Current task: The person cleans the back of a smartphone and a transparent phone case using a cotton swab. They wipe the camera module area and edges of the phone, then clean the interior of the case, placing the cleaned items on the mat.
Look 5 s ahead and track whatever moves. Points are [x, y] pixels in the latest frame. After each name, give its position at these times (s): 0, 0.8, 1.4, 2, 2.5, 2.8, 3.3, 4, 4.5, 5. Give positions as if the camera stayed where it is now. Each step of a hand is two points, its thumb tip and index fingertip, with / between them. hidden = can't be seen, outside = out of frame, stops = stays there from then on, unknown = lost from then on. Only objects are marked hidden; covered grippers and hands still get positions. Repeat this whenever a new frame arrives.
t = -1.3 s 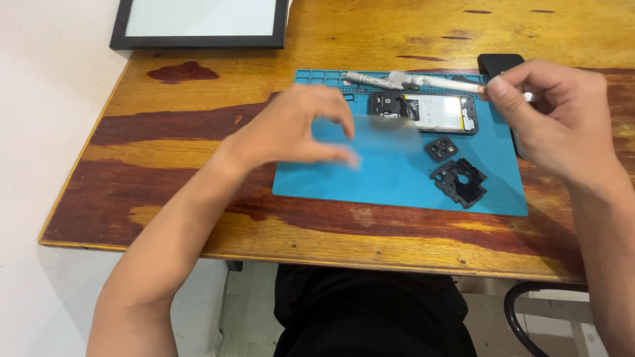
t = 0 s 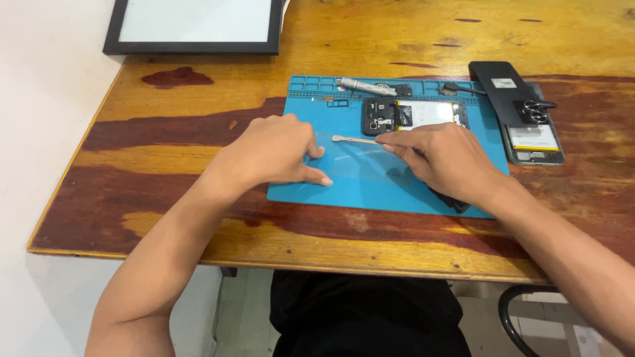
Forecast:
white cleaning swab: [373, 142] [368, 140] [365, 141] [364, 142] [364, 146] stops
right hand: [387, 148]/[377, 135] [390, 149]/[374, 138] [390, 153]/[371, 139] [387, 154]/[371, 142] [383, 155]/[366, 143] stops

